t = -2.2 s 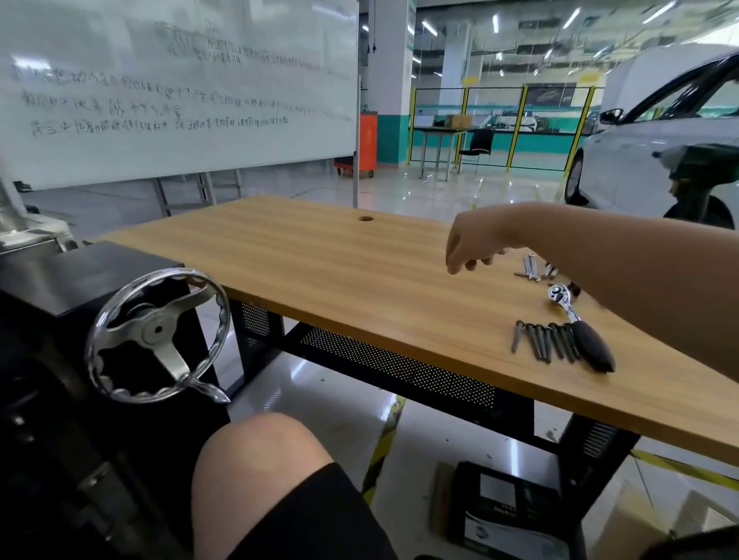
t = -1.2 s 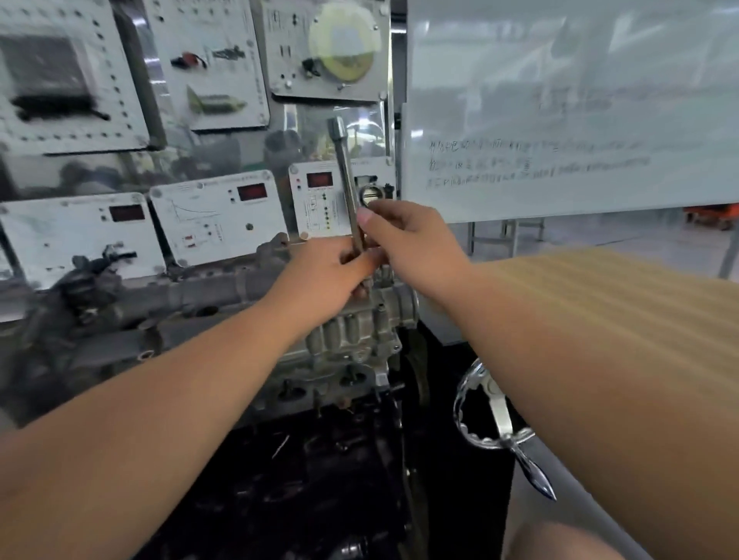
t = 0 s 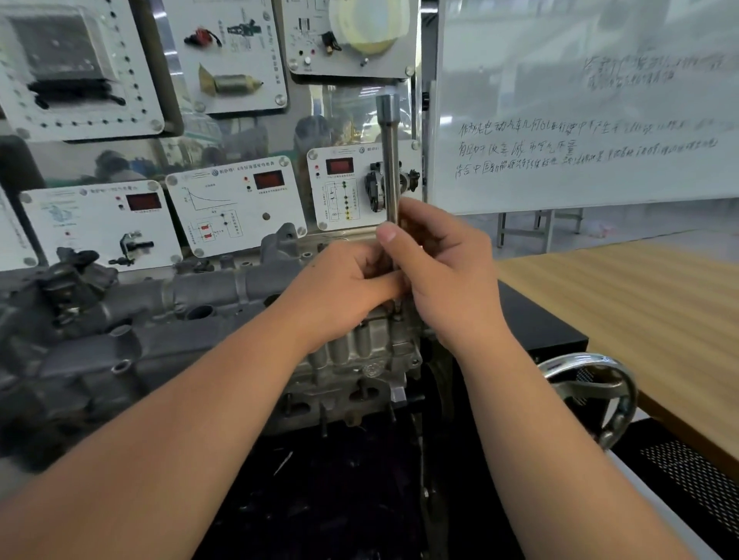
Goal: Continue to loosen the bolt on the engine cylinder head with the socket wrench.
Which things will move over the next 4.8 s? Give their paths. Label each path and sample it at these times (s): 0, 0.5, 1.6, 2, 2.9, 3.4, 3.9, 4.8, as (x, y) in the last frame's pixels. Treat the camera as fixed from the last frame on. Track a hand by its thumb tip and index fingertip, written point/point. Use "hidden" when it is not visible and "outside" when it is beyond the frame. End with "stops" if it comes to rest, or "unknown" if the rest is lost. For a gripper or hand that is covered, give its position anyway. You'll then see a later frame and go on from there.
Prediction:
steel socket wrench extension bar: (393, 202) (405, 201) (399, 198) (397, 200) (408, 200) (411, 201) (405, 202) (403, 200)
left hand: (414, 272)/(418, 270) (405, 272)/(412, 272) (414, 277)/(421, 266) (411, 278)/(412, 281) (413, 273)/(415, 286) (411, 275)/(419, 283) (405, 274)/(412, 276) (415, 274)/(409, 274)
right hand: (381, 228)/(377, 213) (392, 222)/(381, 203) (379, 221)/(392, 166) (395, 212)/(408, 151) (406, 216)/(389, 225) (405, 216)/(398, 198) (399, 223)/(387, 222) (397, 223)/(388, 206)

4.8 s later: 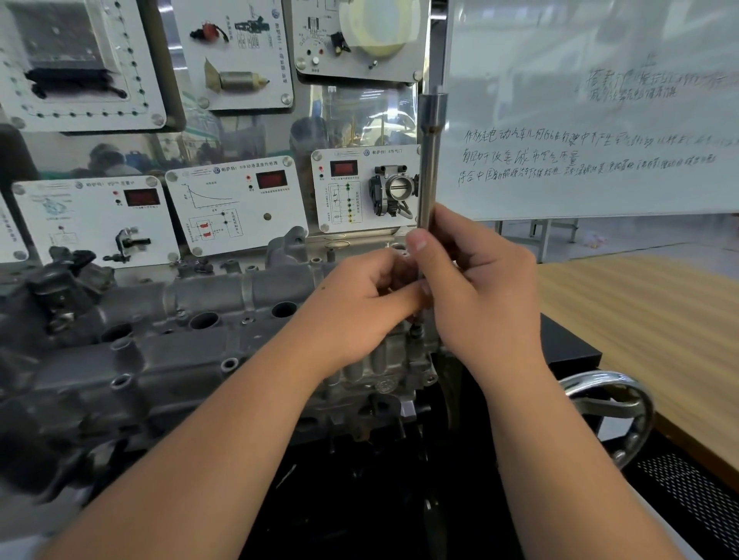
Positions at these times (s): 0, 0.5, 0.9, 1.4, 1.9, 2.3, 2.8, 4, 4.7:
left hand: (437, 286)/(427, 285) (440, 290)/(426, 275) (434, 291)/(430, 282) (444, 297)/(428, 288) (442, 297)/(426, 285) (435, 284)/(434, 287) (422, 291)/(431, 286) stops
right hand: (420, 232)/(411, 214) (412, 238)/(408, 218) (412, 236)/(408, 204) (417, 232)/(413, 201) (415, 233)/(415, 193) (421, 232)/(424, 189) (427, 234)/(416, 208) (419, 241)/(409, 224) (418, 235)/(431, 180)

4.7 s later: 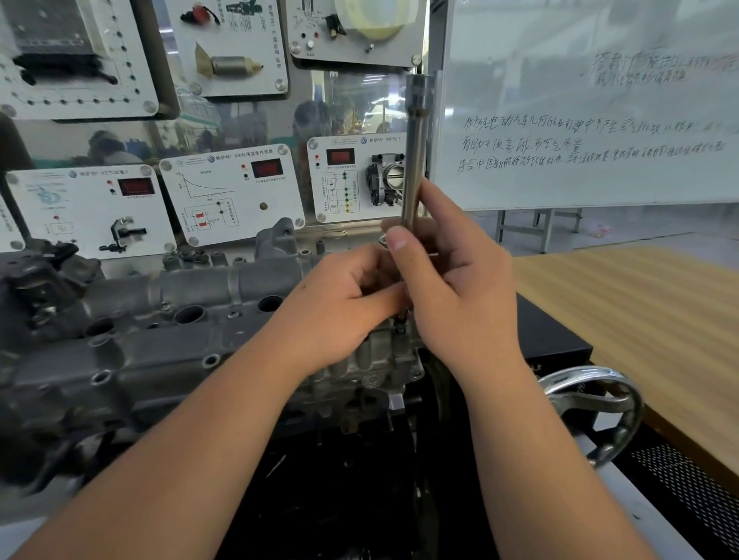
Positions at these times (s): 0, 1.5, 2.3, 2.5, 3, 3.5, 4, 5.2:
right hand: (400, 228)/(414, 170) (415, 231)/(410, 188) (398, 230)/(393, 214) (418, 226)/(409, 193) (415, 228)/(402, 200) (391, 238)/(421, 170) (403, 228)/(404, 195) (416, 224)/(412, 182)

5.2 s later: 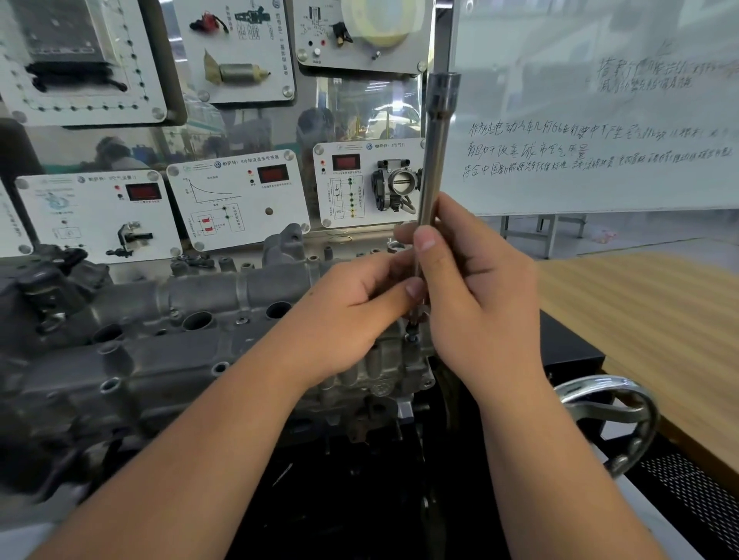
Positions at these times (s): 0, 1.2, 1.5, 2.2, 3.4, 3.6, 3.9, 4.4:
left hand: (423, 276)/(436, 278) (426, 284)/(434, 281) (435, 281)/(422, 288) (426, 275)/(437, 284) (438, 275)/(447, 274) (437, 288)/(432, 275) (428, 278)/(438, 281) (422, 274)/(436, 281)
right hand: (430, 231)/(425, 189) (425, 224)/(432, 172) (427, 228)/(413, 215) (433, 225)/(435, 176) (430, 224)/(453, 155) (419, 236)/(434, 173) (422, 232)/(444, 157) (437, 228)/(439, 172)

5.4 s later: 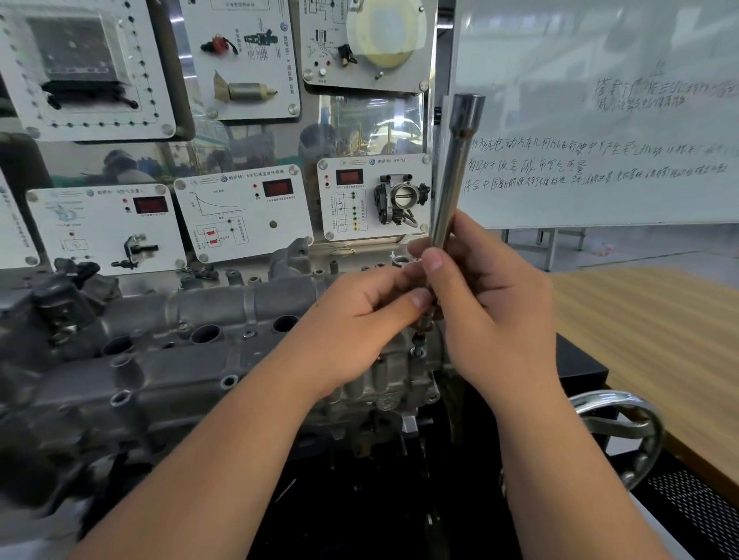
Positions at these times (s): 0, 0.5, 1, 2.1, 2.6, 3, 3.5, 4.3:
left hand: (428, 290)/(438, 289) (439, 290)/(439, 298) (430, 283)/(440, 295) (433, 300)/(441, 303) (433, 298)/(432, 300) (444, 301)/(433, 294) (440, 304)/(437, 292) (435, 308)/(434, 282)
right hand: (438, 251)/(432, 203) (429, 253)/(426, 201) (436, 248)/(434, 203) (433, 246)/(436, 189) (431, 251)/(427, 209) (422, 249)/(418, 218) (424, 246)/(437, 193) (420, 252)/(408, 252)

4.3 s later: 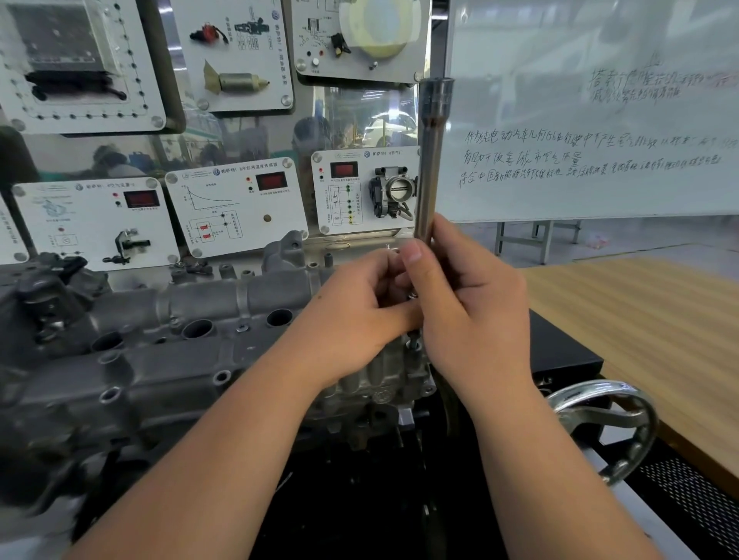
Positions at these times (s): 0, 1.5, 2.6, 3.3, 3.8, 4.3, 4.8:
steel socket wrench extension bar: (425, 208) (415, 207) (434, 208) (432, 208) (439, 207) (434, 206) (441, 207)
left hand: (430, 299)/(429, 273) (434, 298)/(433, 255) (437, 294)/(436, 278) (432, 295)/(438, 266) (437, 306)/(429, 281) (433, 303)/(428, 271) (437, 304)/(425, 273)
right hand: (415, 242)/(403, 242) (409, 240)/(424, 180) (420, 234)/(404, 199) (426, 230)/(402, 222) (423, 229)/(407, 219) (418, 232)/(415, 191) (421, 227)/(404, 212)

